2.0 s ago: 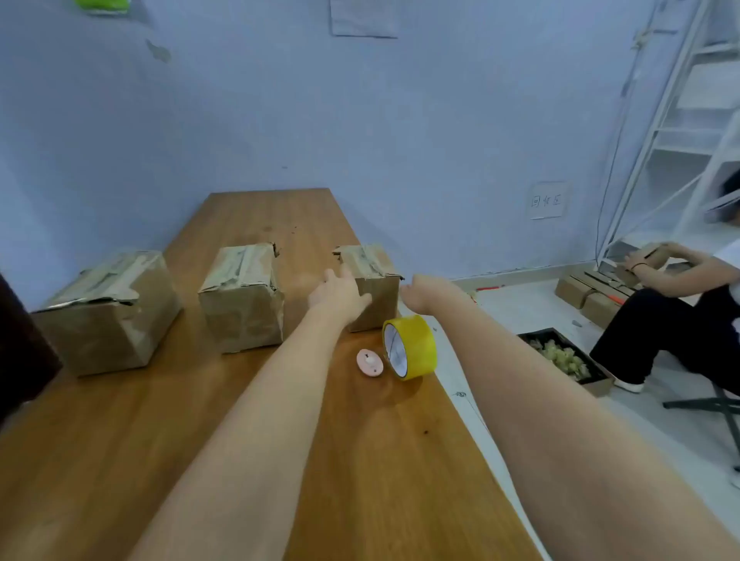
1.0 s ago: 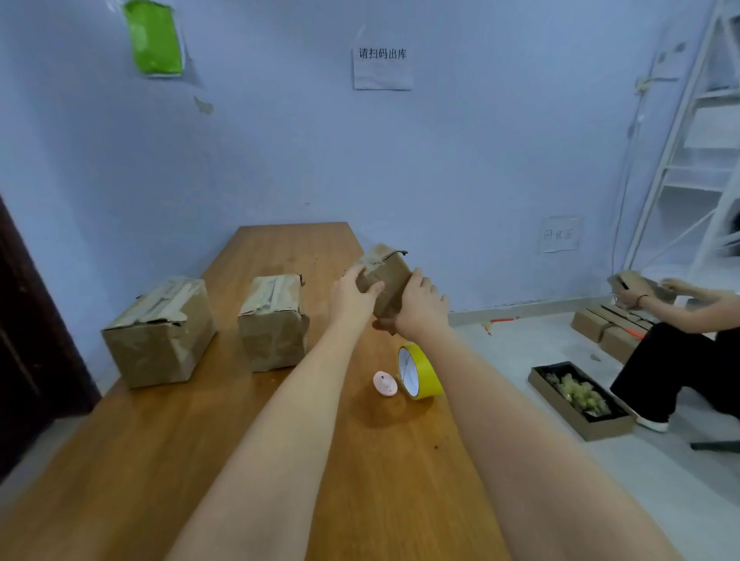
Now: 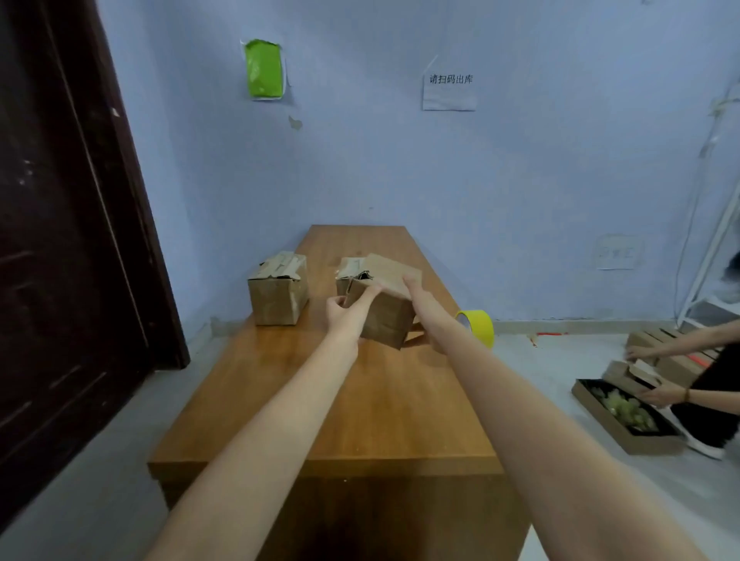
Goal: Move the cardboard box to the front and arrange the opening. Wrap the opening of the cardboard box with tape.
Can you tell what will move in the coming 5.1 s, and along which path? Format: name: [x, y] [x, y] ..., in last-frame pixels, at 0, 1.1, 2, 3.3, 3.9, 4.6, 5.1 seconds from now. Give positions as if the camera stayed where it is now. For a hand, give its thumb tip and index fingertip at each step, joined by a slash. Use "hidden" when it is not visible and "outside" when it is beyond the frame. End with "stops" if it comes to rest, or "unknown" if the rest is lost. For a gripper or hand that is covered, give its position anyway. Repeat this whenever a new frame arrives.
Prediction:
small cardboard box: [384, 301] [365, 384] [363, 383] [370, 384] stops
yellow tape roll: [475, 329] [475, 329] [475, 329] [475, 329] [472, 329] [460, 250] [389, 304]
left hand: [382, 284]/[353, 296] [360, 392]/[335, 370] [330, 382]/[333, 361] [332, 397]/[338, 378] [335, 390]/[341, 371] [345, 386]/[349, 373] [332, 315]/[348, 324]
right hand: [402, 273]/[405, 296] [372, 374]/[387, 364] [354, 383]/[343, 374] [444, 314]/[460, 297] [466, 338]/[487, 335] [464, 264]/[467, 257] [380, 319]/[382, 317]

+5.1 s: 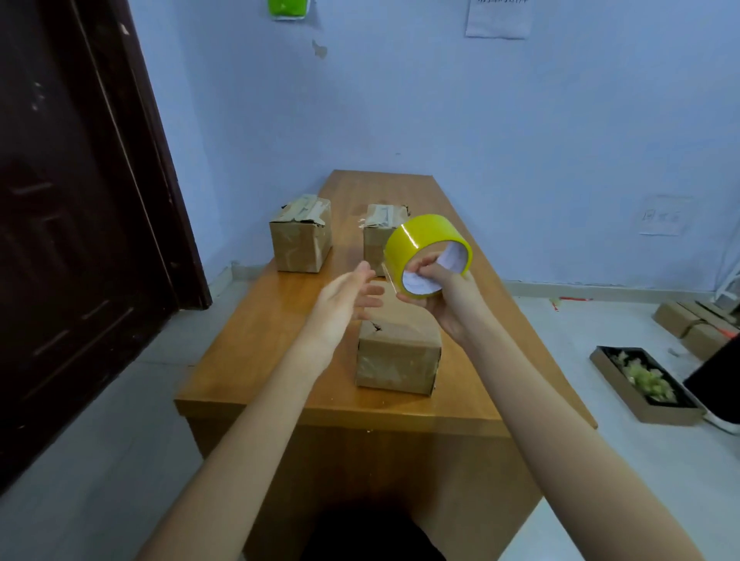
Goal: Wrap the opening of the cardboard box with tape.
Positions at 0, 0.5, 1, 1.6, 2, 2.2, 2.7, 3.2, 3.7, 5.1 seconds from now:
yellow tape roll: [428, 256] [427, 268] [417, 278] [422, 275] [441, 302] [444, 303] [438, 305] [435, 304] [431, 308] [429, 308]
left hand: [365, 264]/[382, 275] [381, 272]/[391, 285] [374, 283]/[386, 290] [367, 268]/[361, 292] [331, 279]/[327, 301] [336, 289]/[331, 313] [343, 303]/[343, 326] [339, 300]/[336, 323] [349, 317]/[353, 338] [407, 339]/[391, 313]
right hand: [415, 272]/[419, 270] [414, 283]/[417, 278] [420, 281]/[424, 271] [443, 281]/[438, 275] [471, 299]/[473, 294] [481, 302]/[475, 287] [468, 294]/[448, 267] [469, 286]/[445, 263] [459, 292]/[438, 272] [455, 284]/[433, 265]

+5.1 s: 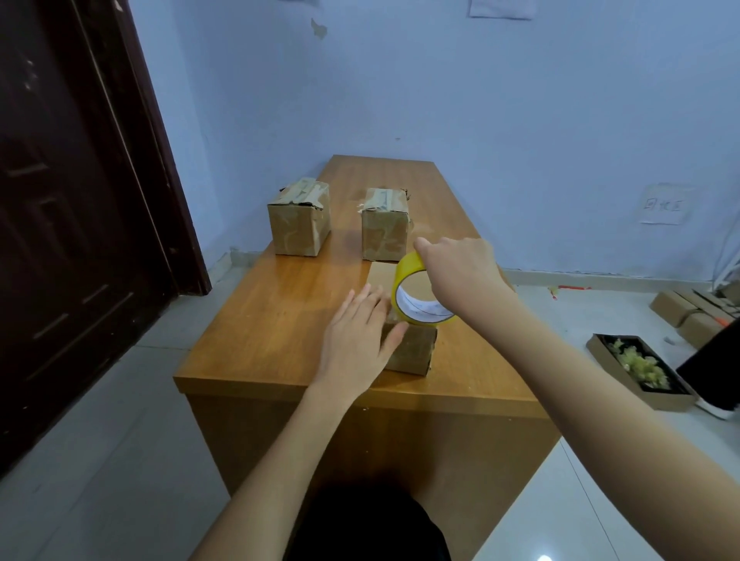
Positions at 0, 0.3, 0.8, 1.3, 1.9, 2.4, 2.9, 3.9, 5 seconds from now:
small cardboard box: [398, 322] [399, 320] [399, 318] [399, 316] [396, 315] [398, 312] [398, 311] [394, 293] [371, 313]
yellow tape roll: [424, 288] [435, 284] [441, 286] [454, 288] [446, 287] [471, 317] [469, 320] [465, 287] [374, 266]
left hand: [403, 318]/[387, 294] [403, 324]/[386, 297] [403, 322]/[387, 295] [432, 323]/[412, 274] [427, 326]/[409, 287] [428, 323]/[419, 275] [418, 327]/[397, 276] [434, 314]/[421, 266] [374, 317]/[346, 290]
right hand: [452, 265]/[429, 246] [462, 285]/[468, 273] [459, 295]/[456, 289] [460, 298]/[460, 286] [450, 289]/[457, 290] [457, 326]/[457, 325] [457, 329]/[454, 334] [440, 296]/[448, 288] [377, 282]/[398, 275]

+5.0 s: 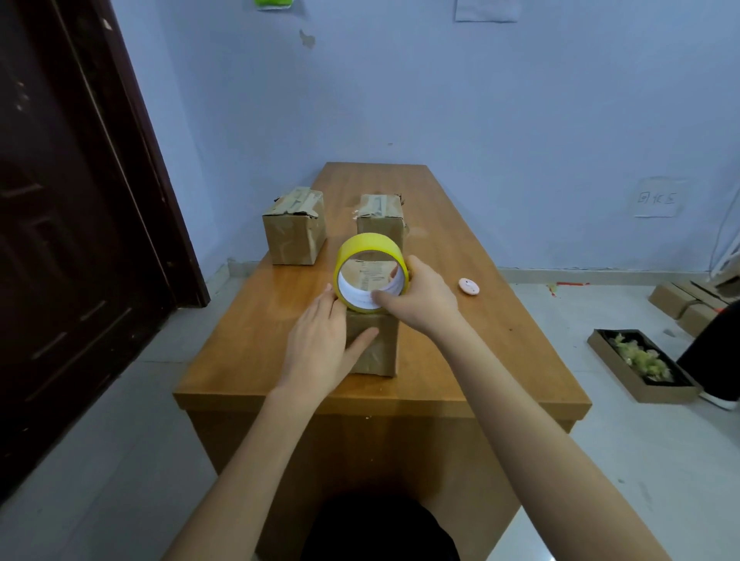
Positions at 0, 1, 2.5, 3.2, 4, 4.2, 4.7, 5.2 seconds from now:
small cardboard box: [370, 320] [371, 316] [368, 311] [365, 310] [365, 298] [367, 276] [386, 307] [374, 321]
yellow tape roll: [371, 273] [401, 274] [435, 293] [432, 310] [433, 304] [437, 279] [417, 278] [399, 289]
left hand: [373, 324]/[344, 298] [385, 324]/[365, 286] [406, 318]/[398, 271] [408, 327]/[400, 267] [405, 316]/[399, 265] [404, 303]/[393, 255] [396, 313]/[368, 273] [356, 320]/[337, 284]
right hand: [375, 290]/[395, 281] [416, 280]/[418, 281] [425, 306]/[427, 307] [417, 320]/[417, 320] [414, 314]/[417, 310] [412, 293]/[424, 277] [431, 284]/[428, 273] [411, 297]/[410, 294]

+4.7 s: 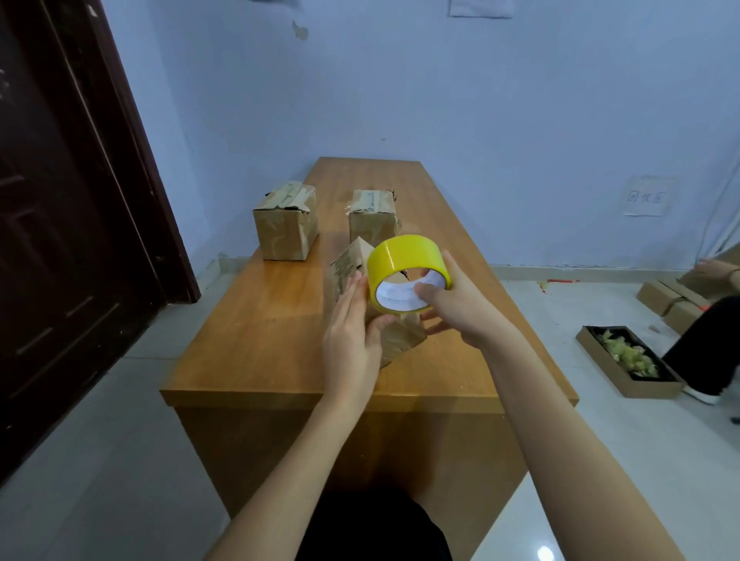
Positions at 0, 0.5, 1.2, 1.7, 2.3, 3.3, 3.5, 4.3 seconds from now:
small cardboard box: [377, 303] [365, 317] [358, 321] [360, 321] [359, 319] [357, 316] stops
yellow tape roll: [408, 274] [390, 285] [382, 287] [402, 287] [424, 296] [432, 316] [428, 324] [424, 325]
left hand: [387, 309]/[359, 269] [347, 316]/[327, 280] [343, 326]/[337, 297] [342, 331]/[334, 301] [343, 335]/[337, 308] [359, 341]/[366, 303] [363, 339]/[368, 298] [361, 325]/[339, 284]
right hand: [422, 280]/[419, 269] [402, 293]/[401, 290] [404, 284]/[406, 286] [416, 299]/[414, 292] [445, 293]/[448, 296] [427, 331]/[433, 325] [420, 340]/[427, 335] [418, 337]/[423, 335]

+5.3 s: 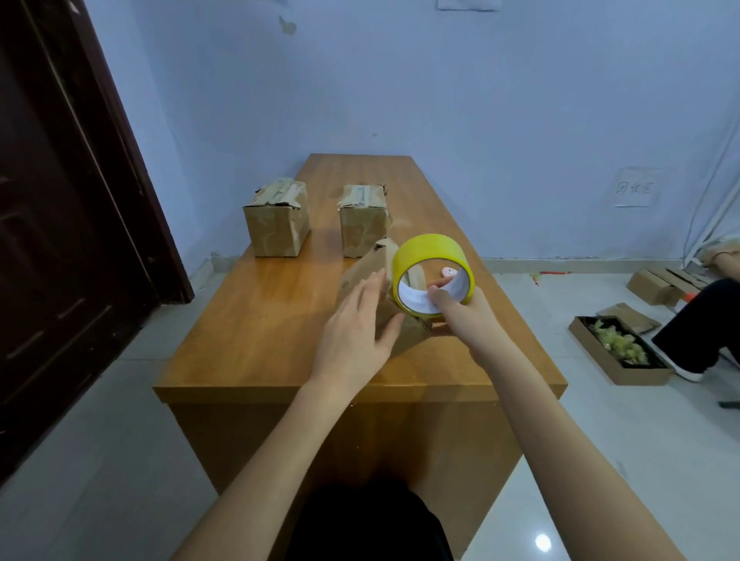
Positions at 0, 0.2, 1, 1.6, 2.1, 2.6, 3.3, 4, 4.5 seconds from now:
small cardboard box: [387, 297] [403, 316] [383, 318] [392, 317] [392, 317] [392, 317] [396, 318] stops
yellow tape roll: [432, 275] [416, 269] [375, 274] [364, 263] [375, 264] [375, 264] [396, 272] [408, 272] [396, 260]
left hand: [403, 310]/[385, 265] [407, 310]/[380, 271] [376, 315]/[354, 285] [387, 315]/[364, 285] [410, 303]/[361, 289] [405, 295]/[354, 282] [384, 330]/[363, 307] [393, 326]/[370, 307] [391, 327]/[368, 312]
right hand: [430, 286]/[425, 287] [431, 270]/[435, 282] [403, 263]/[409, 263] [360, 246]/[380, 251] [376, 245]/[379, 266] [378, 250]/[386, 261] [417, 272]/[422, 273] [429, 259]/[438, 265] [421, 241]/[419, 241]

